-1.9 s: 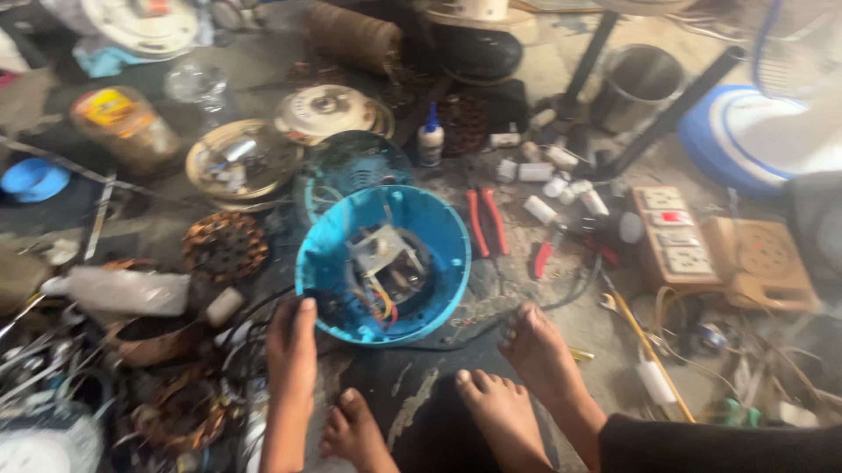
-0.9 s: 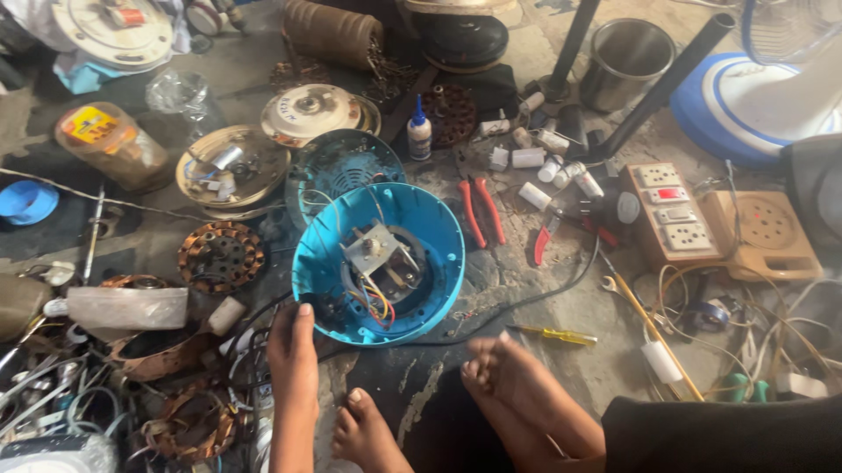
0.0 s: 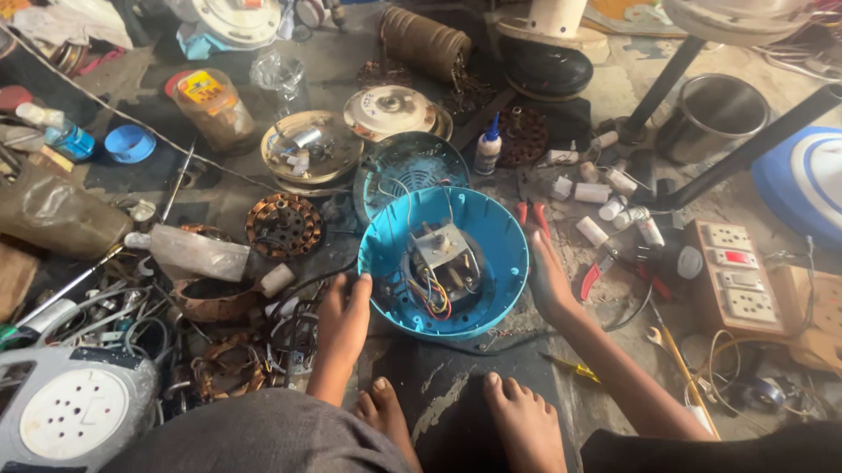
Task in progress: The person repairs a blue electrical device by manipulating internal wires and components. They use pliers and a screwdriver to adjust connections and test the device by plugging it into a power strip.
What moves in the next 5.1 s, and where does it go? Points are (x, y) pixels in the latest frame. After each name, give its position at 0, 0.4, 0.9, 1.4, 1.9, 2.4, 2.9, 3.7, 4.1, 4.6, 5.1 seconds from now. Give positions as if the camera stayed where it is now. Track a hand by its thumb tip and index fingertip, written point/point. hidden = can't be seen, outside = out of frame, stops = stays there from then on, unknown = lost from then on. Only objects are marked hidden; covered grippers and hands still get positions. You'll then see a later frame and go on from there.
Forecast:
blue plastic motor housing: (442, 263) (413, 268) (373, 255) (363, 248) (409, 287) (408, 266) (411, 270) (415, 291) (426, 288) (445, 275) (434, 271)
round off-white plastic coupler: hidden hidden hidden hidden (494, 273) (494, 273) (516, 256) (525, 299) (513, 327) (510, 363) (534, 359)
left hand: (363, 283)/(364, 286) (330, 285)/(348, 291) (290, 308)/(318, 293) (278, 310)/(294, 275) (375, 259)/(361, 218) (378, 273)/(360, 250) (351, 271)/(350, 249) (406, 303)/(400, 289) (412, 288)/(406, 283) (405, 282)/(412, 283) (411, 276)/(398, 279)
right hand: (538, 243)/(534, 231) (495, 214)/(468, 196) (435, 215)/(428, 183) (438, 174)/(424, 188) (472, 293)/(447, 297) (487, 291)/(489, 285) (528, 255)/(518, 237) (544, 302)/(542, 288) (530, 329)/(527, 319) (520, 366)/(519, 359) (542, 374)/(541, 363)

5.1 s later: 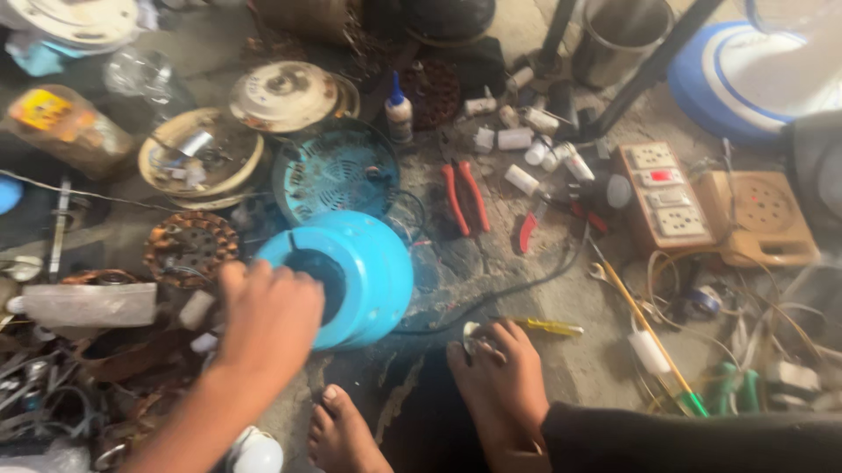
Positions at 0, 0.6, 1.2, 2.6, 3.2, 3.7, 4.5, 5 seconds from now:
blue plastic motor housing: (342, 279) (346, 284) (351, 284) (332, 293) (362, 278) (379, 258) (355, 244) (361, 233)
dark teal vented base cover: (335, 173) (335, 173) (335, 173) (335, 173) (335, 173) (258, 207) (234, 193) (234, 193)
left hand: (316, 291)/(305, 297) (311, 299)/(313, 296) (307, 303)/(307, 299) (354, 347)/(303, 305) (316, 367)/(344, 347) (369, 335)/(383, 335) (339, 251)/(331, 226) (329, 225)/(335, 212)
right hand: (484, 349)/(482, 338) (476, 353)/(469, 341) (431, 361)/(434, 291) (411, 254)/(401, 264) (337, 263)/(337, 224) (366, 347)/(354, 338) (493, 229)/(488, 214) (481, 212)/(481, 197)

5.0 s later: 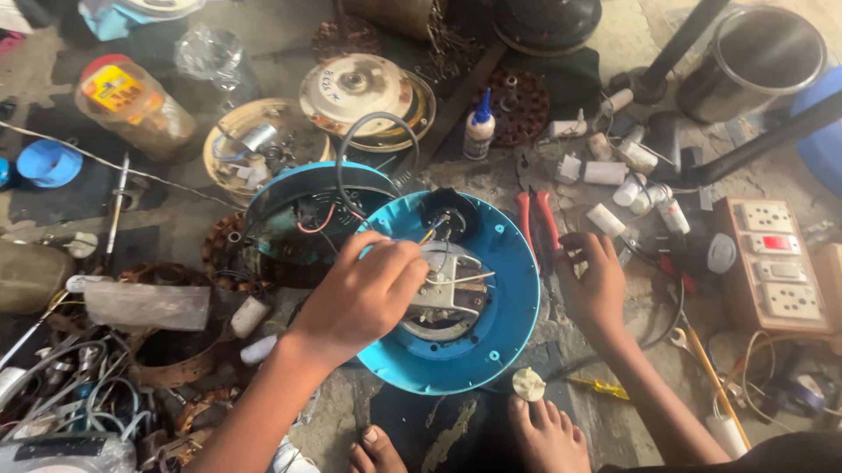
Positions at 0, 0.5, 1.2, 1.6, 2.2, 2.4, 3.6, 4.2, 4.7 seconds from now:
large red-handled pliers: (535, 210) (534, 211) (634, 346) (625, 347) (617, 366) (620, 367) (445, 374) (449, 377) (465, 370)
left hand: (412, 278)/(422, 266) (427, 200)/(425, 185) (411, 289)/(419, 271) (433, 299)/(438, 280) (429, 296)/(421, 279) (438, 301)/(427, 281) (355, 328)/(322, 319) (353, 321)/(338, 334) (349, 329)/(340, 337)
right hand: (561, 257)/(565, 241) (526, 242)/(553, 214) (639, 410)/(613, 367) (624, 399)/(604, 355) (626, 419)/(616, 369) (626, 418)/(612, 376) (483, 453)/(413, 390) (487, 456)/(423, 397) (504, 423)/(463, 417)

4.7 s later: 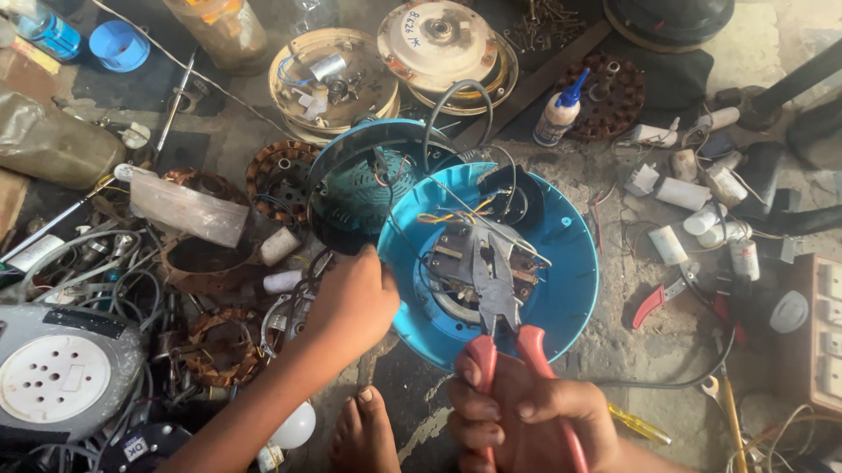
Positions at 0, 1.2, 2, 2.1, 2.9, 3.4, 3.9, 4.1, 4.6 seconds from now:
blue plastic motor housing: (488, 268) (505, 248) (503, 248) (503, 248) (501, 249) (493, 272) (498, 278) (485, 283) (464, 289)
large red-handled pliers: (507, 339) (562, 253) (590, 232) (590, 225) (573, 209) (564, 239) (559, 300) (508, 334) (661, 385)
left hand: (385, 269)/(373, 274) (390, 261)/(379, 267) (403, 257)/(388, 261) (403, 257)/(389, 260) (408, 244)/(389, 264) (408, 217)/(387, 217) (482, 296)/(489, 246) (472, 307)/(489, 257) (469, 282)/(471, 263)
right hand: (530, 401)/(484, 383) (586, 358)/(539, 361) (594, 394)/(511, 367) (596, 392)/(511, 364) (567, 337)/(529, 361) (573, 360)/(503, 374) (651, 388)/(520, 394) (622, 438)/(508, 381) (642, 361)/(662, 332)

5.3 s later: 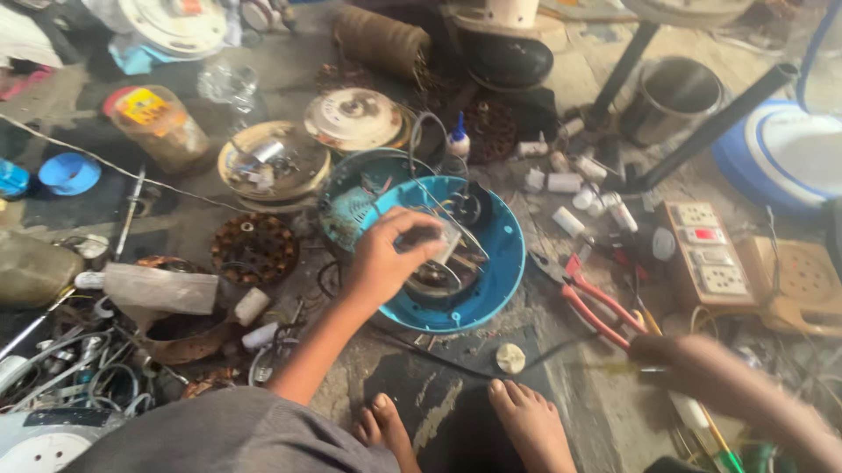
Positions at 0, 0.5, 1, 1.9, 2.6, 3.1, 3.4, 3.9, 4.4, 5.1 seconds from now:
blue plastic motor housing: (447, 254) (450, 262) (446, 261) (449, 261) (450, 259) (449, 259) (450, 257) (451, 257) (455, 261) (463, 265)
small yellow screwdriver: (521, 236) (502, 192) (497, 197) (462, 211) (469, 197) (465, 195) (466, 192) (467, 181) (466, 180) hidden
left hand: (439, 247)/(435, 227) (451, 250)/(445, 231) (452, 248)/(446, 230) (458, 242)/(445, 230) (454, 242)/(446, 227) (455, 238)/(439, 230) (457, 241)/(440, 230) (448, 238)/(445, 229) (456, 238)/(445, 229) (455, 237)/(449, 230)
right hand: (506, 407)/(497, 380) (511, 375)/(504, 347) (532, 260)/(522, 224) (493, 407)/(487, 372) stops

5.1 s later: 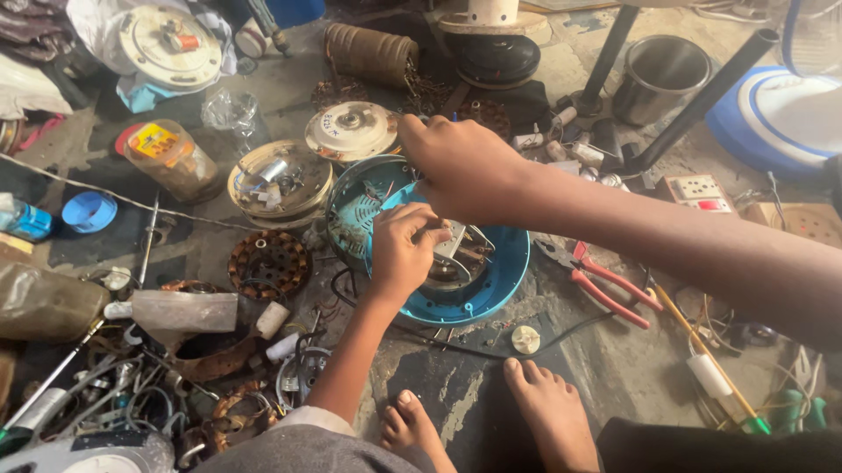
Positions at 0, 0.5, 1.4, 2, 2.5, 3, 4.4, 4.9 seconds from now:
blue plastic motor housing: (450, 252) (451, 241) (451, 241) (451, 241) (438, 262) (541, 293) (570, 320) (565, 322)
dark teal vented base cover: (366, 200) (366, 200) (366, 200) (366, 200) (366, 200) (432, 215) (520, 237) (522, 236)
black power cord: (491, 356) (491, 356) (491, 356) (491, 356) (491, 356) (596, 199) (640, 247) (654, 245)
left hand: (444, 232)/(437, 226) (322, 222)/(336, 220) (349, 303)/(352, 298) (345, 307)/(345, 301) (414, 316)/(414, 300) (469, 390)/(471, 366) (474, 414)/(455, 396) (477, 416)/(453, 397)
right hand: (518, 392)/(507, 360) (523, 390)/(512, 359) (519, 390)/(520, 370) (520, 383)/(513, 358) (520, 278)/(511, 274) (636, 347)/(617, 320) (653, 397)/(634, 388) (654, 396)/(634, 386)

